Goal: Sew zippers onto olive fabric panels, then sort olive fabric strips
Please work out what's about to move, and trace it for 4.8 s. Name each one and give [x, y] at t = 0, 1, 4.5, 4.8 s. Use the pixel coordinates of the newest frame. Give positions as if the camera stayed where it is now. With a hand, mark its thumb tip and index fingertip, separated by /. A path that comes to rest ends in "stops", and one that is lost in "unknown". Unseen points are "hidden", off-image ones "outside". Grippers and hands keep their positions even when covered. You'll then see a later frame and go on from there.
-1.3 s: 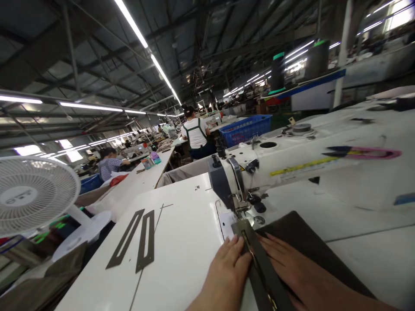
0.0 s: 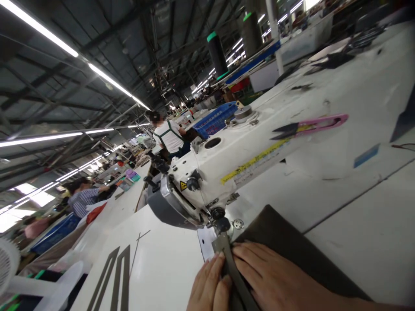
olive fabric panel with gold zipper: [285, 255] [269, 230] [260, 224] [252, 218]
olive slotted fabric strip: [237, 276] [217, 268] [216, 262] [213, 264]
left hand: [223, 286]/[229, 277] [227, 250]/[232, 245] [226, 250]/[231, 242] [226, 261]/[232, 246]
right hand: [244, 278]/[229, 260] [256, 259]/[227, 247] [245, 264]/[238, 266] [232, 239]/[227, 248]

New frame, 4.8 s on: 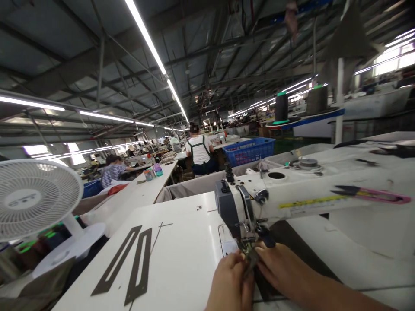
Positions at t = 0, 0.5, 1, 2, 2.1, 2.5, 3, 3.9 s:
olive fabric panel with gold zipper: [285, 251] [284, 251] [291, 255] [292, 258] [295, 259] [293, 254] [285, 241] [281, 240]
olive slotted fabric strip: [255, 263] [259, 271] [265, 274] [261, 268] [262, 270] [258, 261] [254, 253] [253, 252]
left hand: [250, 277]/[256, 267] [254, 292]/[253, 278] [259, 295]/[264, 277] [257, 294]/[267, 287] [260, 292]/[269, 287] [258, 279]/[262, 280] [248, 265]/[250, 266] [248, 259]/[249, 265]
right hand: [258, 261]/[251, 267] [261, 259]/[258, 269] [262, 246]/[265, 256] [285, 301]/[261, 292] [283, 297]/[259, 291] [275, 281]/[255, 280] [264, 260]/[252, 266] [264, 260]/[253, 265]

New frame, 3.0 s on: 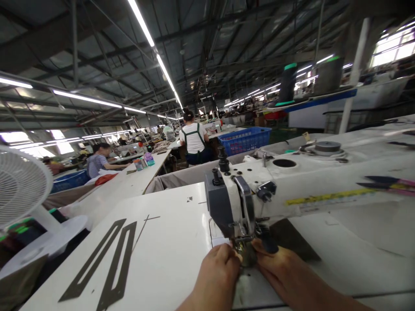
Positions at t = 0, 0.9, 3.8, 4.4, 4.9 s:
olive fabric panel with gold zipper: [282, 238] [278, 236] [299, 302] [307, 294] [305, 302]
olive slotted fabric strip: [246, 251] [245, 249] [288, 263] [293, 249] [296, 247]
left hand: [240, 263]/[242, 265] [240, 257]/[240, 264] [240, 273]/[246, 265] [239, 264]/[243, 265] [247, 267]/[246, 262]

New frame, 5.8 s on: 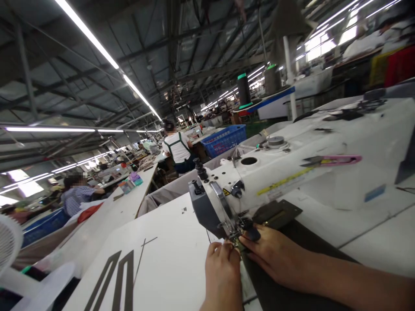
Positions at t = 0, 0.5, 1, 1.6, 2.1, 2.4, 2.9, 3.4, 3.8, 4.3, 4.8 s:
olive fabric panel with gold zipper: [289, 259] [281, 259] [279, 282] outside [308, 273] [309, 279] [310, 287] [308, 290] [292, 266] [292, 263] [287, 260]
olive slotted fabric strip: [269, 223] [273, 221] [262, 301] [262, 262] [258, 269] [266, 299] [269, 297] [270, 298] [267, 299] [270, 300] [266, 297]
left hand: [236, 250]/[240, 255] [232, 249]/[239, 253] outside [264, 280]/[260, 278] [239, 266]/[247, 276] outside [260, 304]/[264, 274] [263, 308]/[260, 280] [248, 305]/[254, 272] [256, 302]/[265, 287] [245, 289]/[255, 272]
right hand: [250, 250]/[239, 249] [258, 242]/[242, 235] unknown

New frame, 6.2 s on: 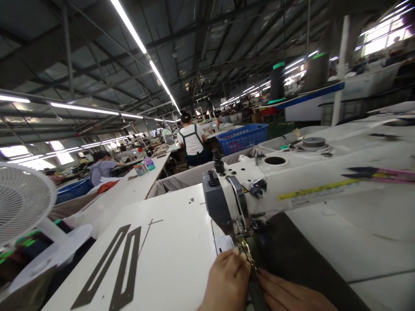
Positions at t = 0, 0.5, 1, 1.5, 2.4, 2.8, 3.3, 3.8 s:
olive fabric panel with gold zipper: [295, 259] [291, 255] [283, 245] [280, 246] [286, 254] [283, 248] [280, 245] [280, 242]
olive slotted fabric strip: [252, 272] [250, 269] [248, 260] [249, 259] [249, 260] [247, 252] stops
left hand: [250, 270]/[256, 266] [248, 270]/[254, 265] [250, 261]/[249, 262] [247, 258]/[246, 262] [249, 281]/[257, 276] [247, 269]/[254, 270] [247, 286]/[251, 274] [245, 268]/[249, 266]

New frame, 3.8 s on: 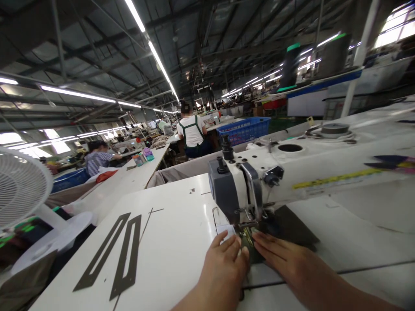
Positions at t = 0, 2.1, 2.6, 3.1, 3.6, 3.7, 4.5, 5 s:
olive fabric panel with gold zipper: [282, 232] [307, 255] [306, 267] [305, 276] [318, 294] [318, 293] [305, 271] [304, 264]
olive slotted fabric strip: [250, 242] [261, 255] [269, 245] [274, 237] [296, 231] [295, 229] [289, 224] [289, 221]
left hand: [246, 255]/[251, 253] [244, 249]/[254, 268] unknown

